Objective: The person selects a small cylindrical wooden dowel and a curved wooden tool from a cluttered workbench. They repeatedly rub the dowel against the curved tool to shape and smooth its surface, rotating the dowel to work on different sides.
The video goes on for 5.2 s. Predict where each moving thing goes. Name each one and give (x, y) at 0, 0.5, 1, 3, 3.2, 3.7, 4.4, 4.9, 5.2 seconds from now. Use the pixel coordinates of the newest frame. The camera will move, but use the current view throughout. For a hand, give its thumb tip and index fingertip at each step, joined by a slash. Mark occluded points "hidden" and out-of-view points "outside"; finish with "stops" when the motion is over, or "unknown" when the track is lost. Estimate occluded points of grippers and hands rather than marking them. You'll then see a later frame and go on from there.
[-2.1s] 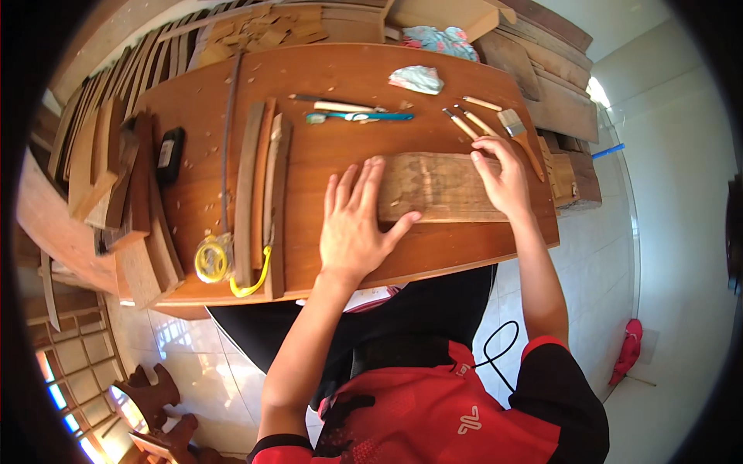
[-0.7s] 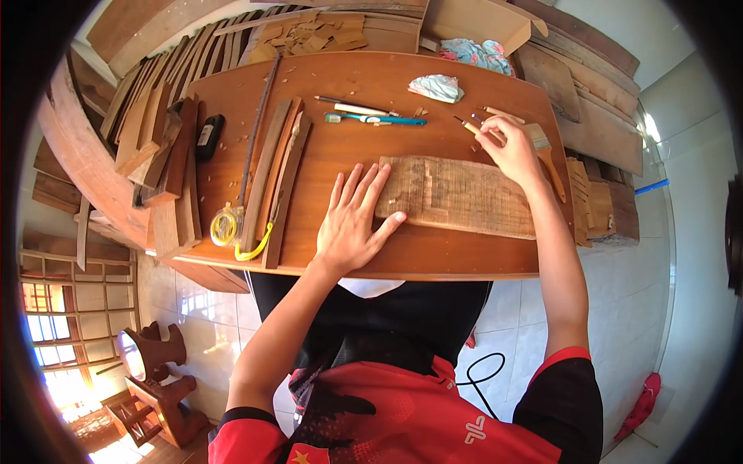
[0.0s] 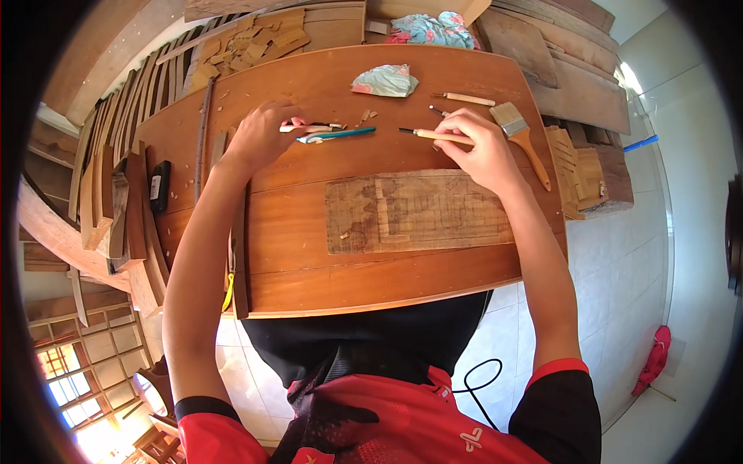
pale-handled flat carving chisel: (467, 99) (467, 99) (467, 99) (394, 231) (362, 234) (276, 330) (210, 342) (243, 279) (257, 253)
long flat wooden stick: (218, 148) (218, 148) (218, 148) (218, 148) (218, 148) (214, 228) (220, 217) (315, 154) (539, 150)
wooden-handled carving knife with dark blade: (309, 128) (314, 135) (293, 171) (258, 185) stops
tan-handled carving chisel: (439, 136) (438, 140) (425, 153) stops
left hand: (303, 131)/(301, 125) (300, 140)/(297, 132) (282, 187)/(278, 172) (326, 268)/(305, 206) (354, 256)/(348, 227) (292, 343)/(289, 328) (232, 348)/(231, 333) (244, 299)/(266, 292) (252, 271)/(257, 253)
right hand: (442, 144)/(445, 133) (442, 145)/(444, 134) (470, 117)/(478, 114) (410, 234)/(408, 221) (370, 237)/(367, 223) (226, 248)/(221, 247) (217, 226)/(218, 223) (337, 171)/(288, 158) (542, 174)/(560, 141)

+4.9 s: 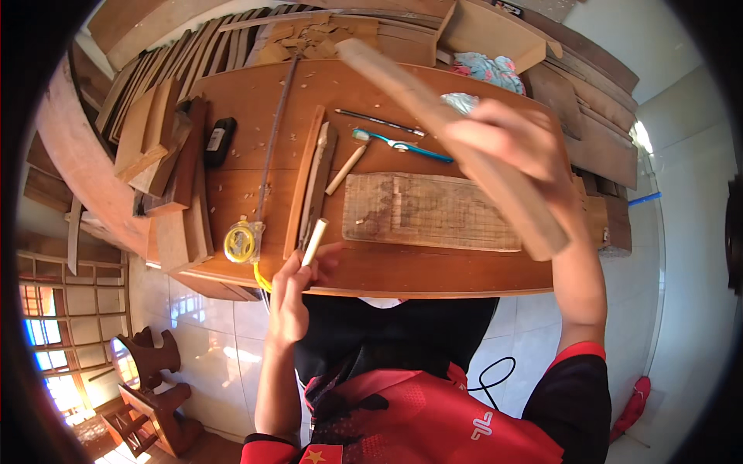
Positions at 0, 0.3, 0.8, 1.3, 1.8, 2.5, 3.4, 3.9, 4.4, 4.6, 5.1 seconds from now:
pale-handled flat carving chisel: (312, 246) (333, 224) (336, 167) (408, 145) (385, 157) (377, 145) (458, 187) (439, 197) stops
long flat wooden stick: (462, 142) (580, 181) (572, 235) (538, 222) (493, 241) (544, 223) (507, 179) (492, 176) (493, 176) (527, 193) (503, 251)
left hand: (309, 266)/(329, 265) (324, 240)/(329, 225) (342, 188)/(356, 191) (411, 172)/(404, 169) (409, 182)/(401, 174) (402, 170)/(386, 168) (394, 212)/(385, 165) (417, 193)/(426, 178) (423, 199)/(434, 195) stops
right hand: (470, 159)/(455, 136) (578, 200)/(594, 177) (568, 258)/(592, 246) (548, 258)/(564, 232) (505, 293)/(508, 260) (526, 268)/(538, 233) (484, 176)/(488, 178) (462, 182)/(471, 184) (470, 186)/(475, 190) (522, 201)/(507, 217) (515, 279)/(496, 294)

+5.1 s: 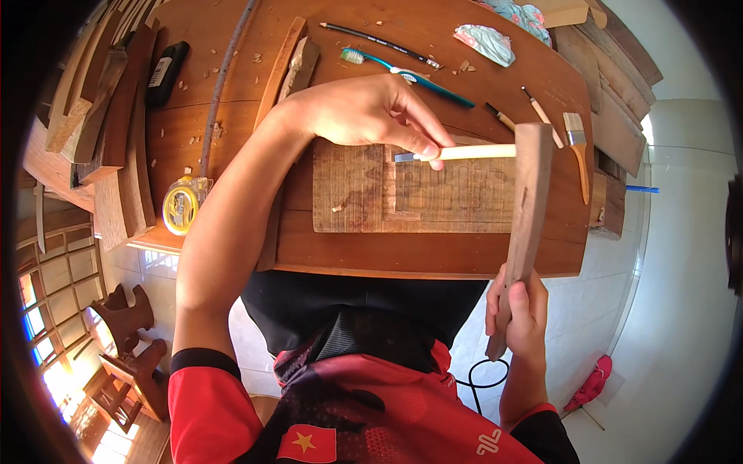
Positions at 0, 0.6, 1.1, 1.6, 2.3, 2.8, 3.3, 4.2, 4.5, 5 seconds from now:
pale-handled flat carving chisel: (464, 153) (465, 156) (455, 158) (470, 104) (417, 14) (411, 12) (456, 91) (456, 150) (474, 162) (484, 182)
long flat wooden stick: (525, 238) (539, 259) (534, 263) (541, 261) (358, 122) (330, 148) (578, 108) (526, 169) (555, 173) (556, 175)
left hand: (433, 155)/(450, 149) (434, 157)/(447, 150) (428, 159)/(444, 153) (438, 119)/(456, 118) (407, 32)/(413, 31) (409, 30)/(416, 31) (432, 118)/(445, 110) (431, 189)/(454, 162) (444, 195)/(467, 180) (444, 197)/(476, 190)
right hand: (535, 277)/(505, 285) (535, 280)/(500, 287) (535, 282)/(499, 294) (534, 286)/(509, 287) (402, 174)/(420, 143) (394, 175)/(401, 142) (531, 129)/(539, 122) (485, 238)/(516, 201) (508, 225)/(536, 207) (514, 218)/(533, 209)

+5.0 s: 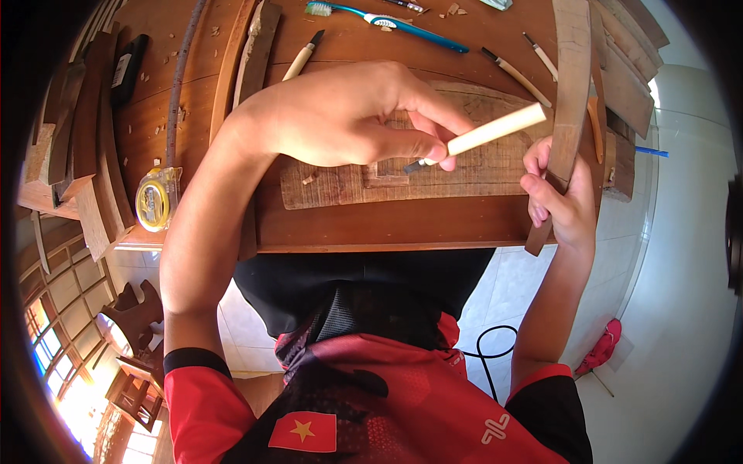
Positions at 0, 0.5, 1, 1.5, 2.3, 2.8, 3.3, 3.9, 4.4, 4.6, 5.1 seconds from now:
pale-handled flat carving chisel: (482, 135) (490, 162) (493, 172) (489, 173) (484, 172) stops
long flat wooden stick: (568, 128) (571, 128) (589, 195) (544, 250) (536, 252) (549, 254) (553, 258) (528, 254) (541, 254) (526, 255) (552, 249)
left hand: (433, 155)/(472, 145) (443, 163)/(489, 158) (446, 169)/(485, 165) (443, 161)/(481, 163) (444, 162)/(479, 166) (444, 158)/(473, 162) (446, 162)/(475, 162) (449, 165)/(471, 162) (449, 166)/(472, 165) (454, 177)/(466, 166) (454, 171)/(455, 161)
right hand: (520, 177)/(542, 166) (528, 172)/(540, 163) (593, 224)/(547, 218) (537, 278)/(507, 277) (537, 270)/(507, 278) (546, 267)/(513, 276) (535, 271)/(509, 282) (531, 268)/(505, 283) (539, 267)/(510, 281) (530, 267)/(506, 286) (538, 258)/(513, 273)

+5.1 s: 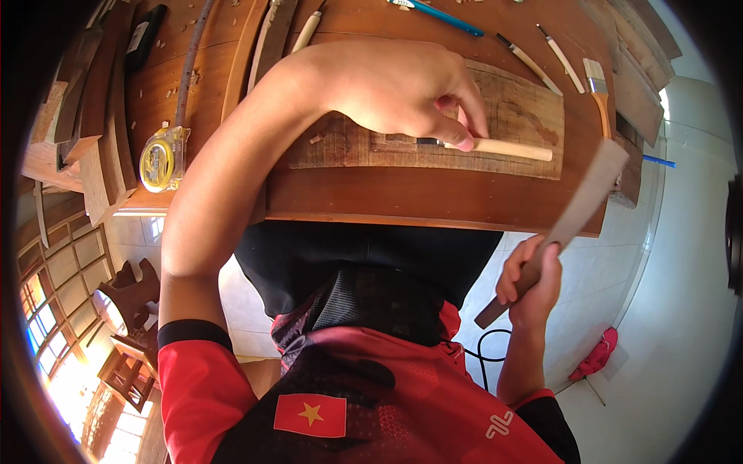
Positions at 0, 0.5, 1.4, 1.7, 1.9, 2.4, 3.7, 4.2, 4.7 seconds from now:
pale-handled flat carving chisel: (492, 146) (490, 146) (486, 145) (487, 147) (486, 148) (483, 148) (476, 147) stops
long flat wooden stick: (560, 237) (559, 237) (553, 241) (527, 240) (537, 239) (525, 245) (540, 239) (526, 237) (537, 241)
left hand: (466, 143)/(467, 136) (465, 144)/(467, 137) (456, 136)/(462, 133) (456, 139)/(462, 135) (453, 140)/(462, 136) (448, 143)/(457, 134) (438, 142)/(445, 131) stops
right hand: (546, 245)/(520, 259) (537, 247)/(514, 266) (536, 246)/(512, 266) (532, 248)/(507, 267) (527, 249)/(503, 272) (527, 253)/(503, 275) (520, 252)/(504, 274) (516, 251)/(503, 273) (530, 244)/(511, 270)

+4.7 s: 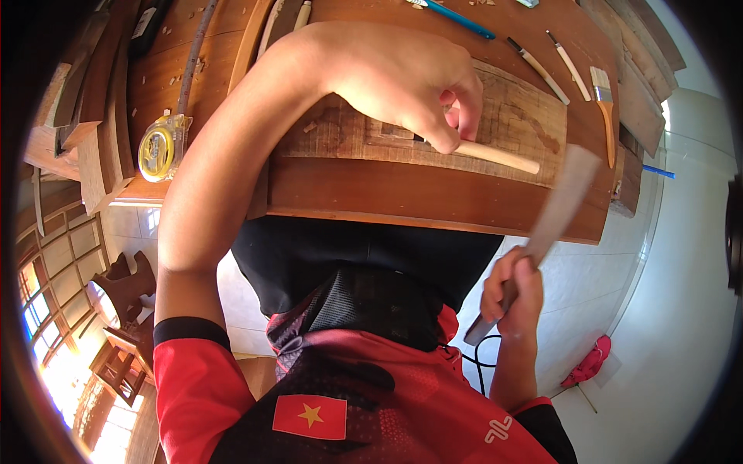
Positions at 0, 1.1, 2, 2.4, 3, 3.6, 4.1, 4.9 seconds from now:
pale-handled flat carving chisel: (482, 152) (488, 152) (483, 100) (478, 101) (442, 110) (296, 3) (303, 61) (283, 76)
long flat wooden stick: (539, 246) (579, 232) (559, 231) (577, 213) (530, 130) (388, 59) (424, 45) (438, 41)
left hand: (442, 142)/(451, 129) (457, 153)/(451, 139) (437, 135)/(450, 116) (429, 114)/(423, 111) (410, 130)/(405, 131) (281, 28)/(274, 25) (296, 108)/(283, 94) (298, 97)/(304, 97)
right hand: (532, 249)/(512, 275) (577, 234)/(550, 250) (552, 235)/(530, 252) (558, 225)/(541, 240) (488, 180)/(498, 189) (384, 133)/(435, 114) (414, 134)/(436, 121) (417, 132)/(440, 106)

